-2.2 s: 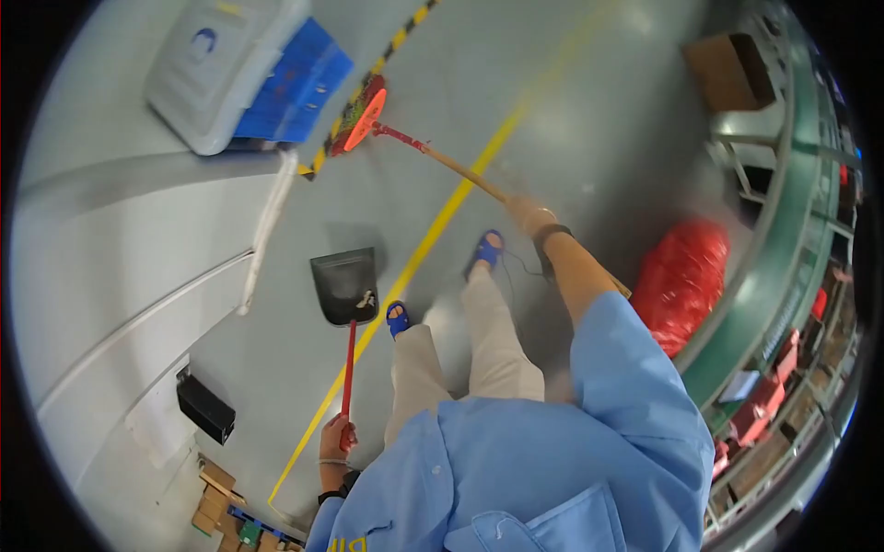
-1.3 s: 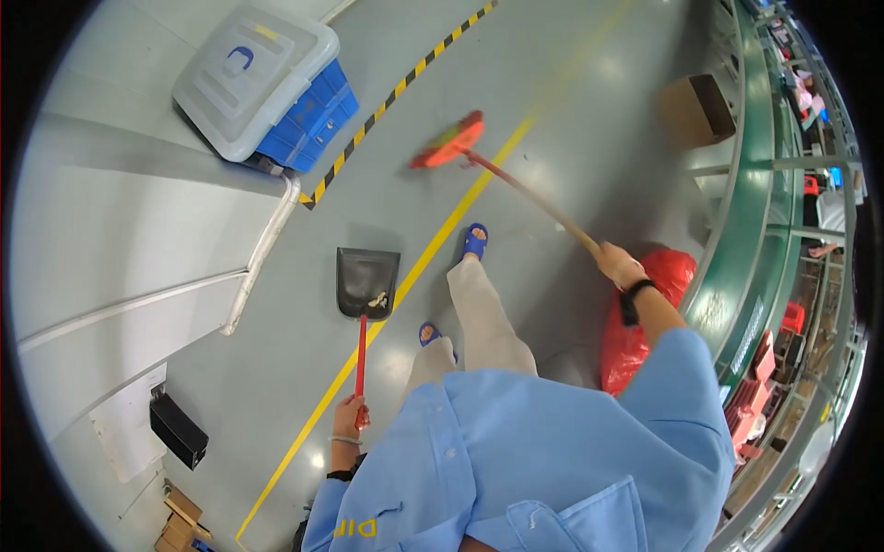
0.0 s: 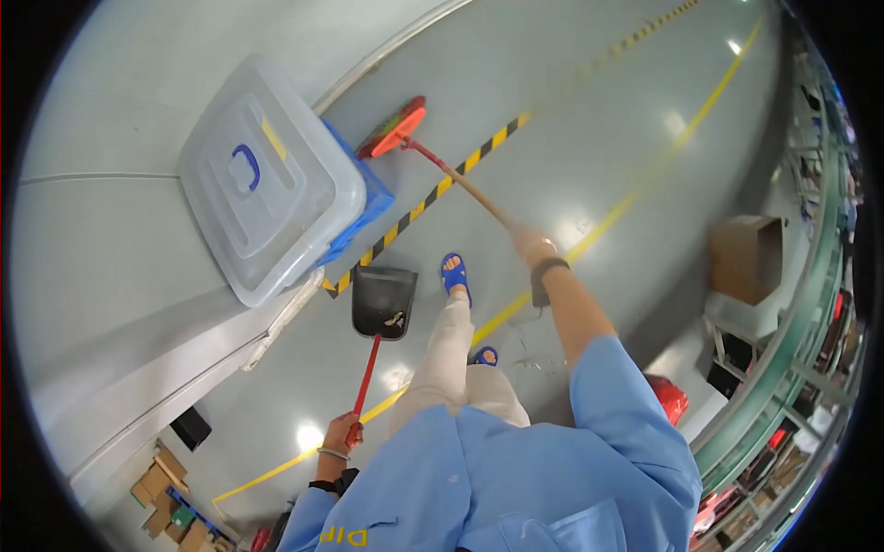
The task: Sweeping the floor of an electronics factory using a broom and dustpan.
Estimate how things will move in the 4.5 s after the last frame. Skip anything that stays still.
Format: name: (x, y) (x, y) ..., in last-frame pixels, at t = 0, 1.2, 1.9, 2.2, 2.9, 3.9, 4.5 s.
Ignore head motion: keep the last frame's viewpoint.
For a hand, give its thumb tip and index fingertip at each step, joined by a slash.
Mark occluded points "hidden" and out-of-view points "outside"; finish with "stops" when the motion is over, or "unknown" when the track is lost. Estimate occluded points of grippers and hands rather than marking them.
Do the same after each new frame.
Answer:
red broom with wooden handle: (456, 177) (396, 31) (544, 18) (608, 54) (459, 40) outside (605, 29)
black dustpan with red handle: (383, 308) (382, 241) (464, 124) (477, 113) (510, 166) (512, 11) (504, 28)
left hand: (357, 420)/(360, 421) (447, 354)/(453, 361) (525, 221)/(526, 223) (560, 218)/(558, 219) (634, 235)/(635, 235) (583, 46)/(581, 52) (544, 74)/(543, 81)
right hand: (513, 231)/(519, 236) (442, 3)/(453, 4) (621, 18)/(633, 26) (691, 79)/(699, 88) (522, 27)/(525, 28) outside/(645, 1) (675, 65)/(683, 78)

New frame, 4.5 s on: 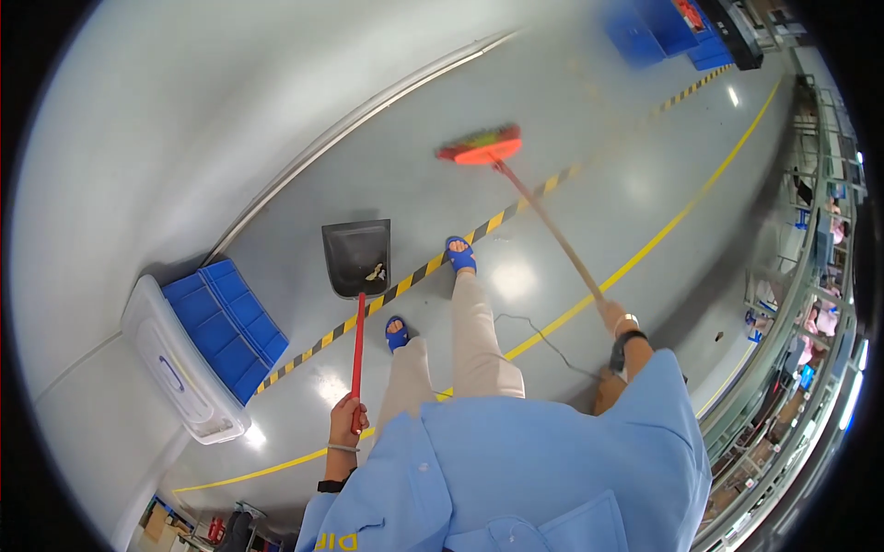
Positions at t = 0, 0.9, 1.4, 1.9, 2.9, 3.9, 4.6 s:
red broom with wooden handle: (536, 207) (438, 207) (419, 244) (433, 319) (490, 455) (491, 478) (463, 308)
black dustpan with red handle: (358, 266) (310, 339) (314, 341) (308, 374) (317, 421) (323, 422) (368, 370)
left hand: (356, 400)/(359, 396) (318, 445)/(321, 444) (313, 444)/(316, 443) (329, 468)/(332, 466) (312, 485)/(315, 487) (306, 484)/(308, 485) (343, 476)/(345, 477)
right hand: (598, 301)/(604, 310) (423, 283)/(429, 273) (454, 321)/(463, 309) (491, 393)/(497, 384) (518, 522)/(524, 519) (499, 533)/(503, 534) (493, 353)/(493, 356)

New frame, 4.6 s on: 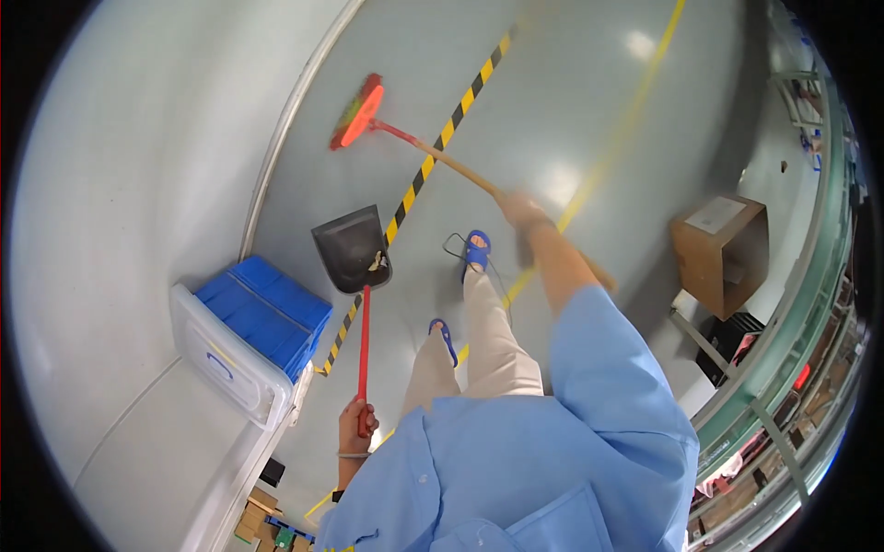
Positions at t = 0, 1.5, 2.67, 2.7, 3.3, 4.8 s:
red broom with wooden handle: (442, 157) (588, 149) outside outside outside outside
black dustpan with red handle: (355, 257) (326, 119) (334, 4) outside (340, 8) outside
left hand: (360, 401)/(365, 402) (305, 234)/(308, 239) (356, 38)/(363, 38) (361, 32)/(369, 32) (359, 41)/(364, 44) outside
right hand: (500, 195)/(508, 204) (669, 255)/(675, 278) outside outside outside outside

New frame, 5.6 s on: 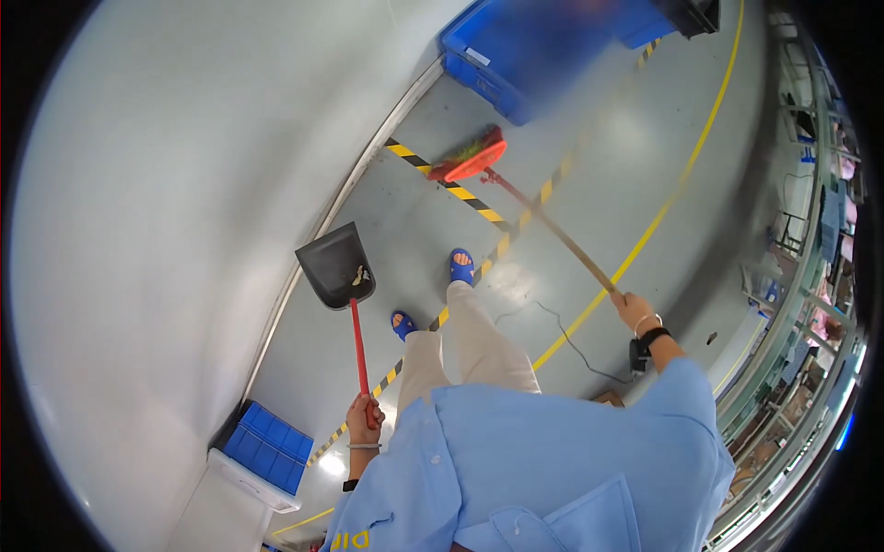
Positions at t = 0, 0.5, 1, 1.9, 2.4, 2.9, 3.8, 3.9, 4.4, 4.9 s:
red broom with wooden handle: (536, 211) (523, 196) (537, 239) (490, 323) (547, 320) (542, 366) (466, 332) (470, 340) (495, 408) (555, 390)
black dustpan with red handle: (338, 273) (354, 283) (344, 292) (317, 345) (340, 351) (380, 360) (375, 358) (368, 350) (361, 308) (406, 394)
left hand: (366, 396)/(369, 396) (370, 410)/(373, 408) (366, 413)/(369, 410) (323, 425)/(324, 426) (328, 436)/(331, 437) (354, 443)/(355, 444) (350, 441)/(351, 442) (344, 431)/(346, 433) (319, 372)/(319, 376) (337, 457)/(337, 460)
right hand: (613, 294)/(622, 304) (579, 274)/(587, 277) (600, 341)/(604, 344) (515, 409)/(524, 410) (542, 391)/(546, 391) (536, 458)/(535, 459) (501, 381)/(507, 381) (506, 398)/(511, 398) (488, 497)/(487, 504) (540, 439)/(536, 438)

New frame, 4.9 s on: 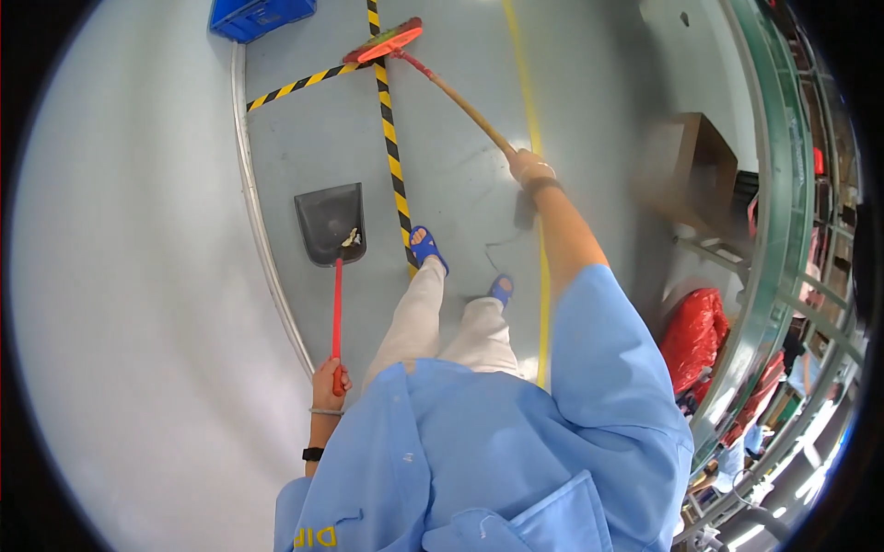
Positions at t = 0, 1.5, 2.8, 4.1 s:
red broom with wooden handle: (452, 94) (499, 255) (630, 197) (394, 269)
black dustpan with red handle: (333, 232) (368, 311) (408, 266) (347, 341)
left hand: (336, 359)/(339, 363) (379, 400)/(383, 403) (401, 389)/(403, 393) (364, 402)/(366, 404)
right hand: (513, 152)/(522, 164) (560, 323)/(566, 321) (635, 287)/(628, 295) (449, 306)/(456, 299)

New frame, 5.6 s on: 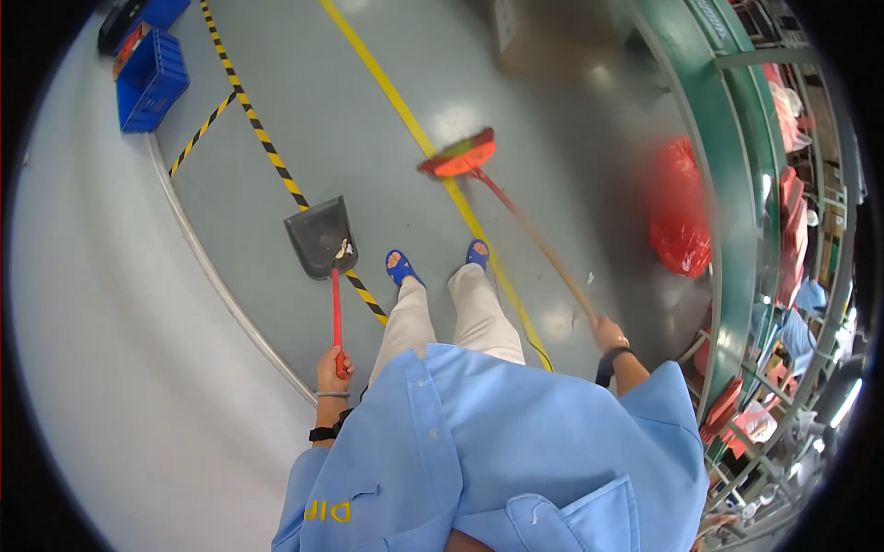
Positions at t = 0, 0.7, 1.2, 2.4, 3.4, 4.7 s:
red broom with wooden handle: (519, 218) (503, 85) (586, 208) (555, 237) (546, 242) (612, 209)
black dustpan with red handle: (323, 246) (356, 223) (418, 163) (360, 214) (366, 318) (472, 228)
left hand: (335, 345)/(339, 350) (349, 346)/(351, 351) (391, 275)/(393, 282) (348, 345)/(351, 350) (372, 418)/(374, 420) (459, 365)/(461, 369)
right hand: (592, 317)/(599, 323) (545, 143)/(546, 155) (635, 307)/(632, 322) (620, 351)/(620, 356) (615, 279)/(618, 282) (644, 276)/(641, 285)

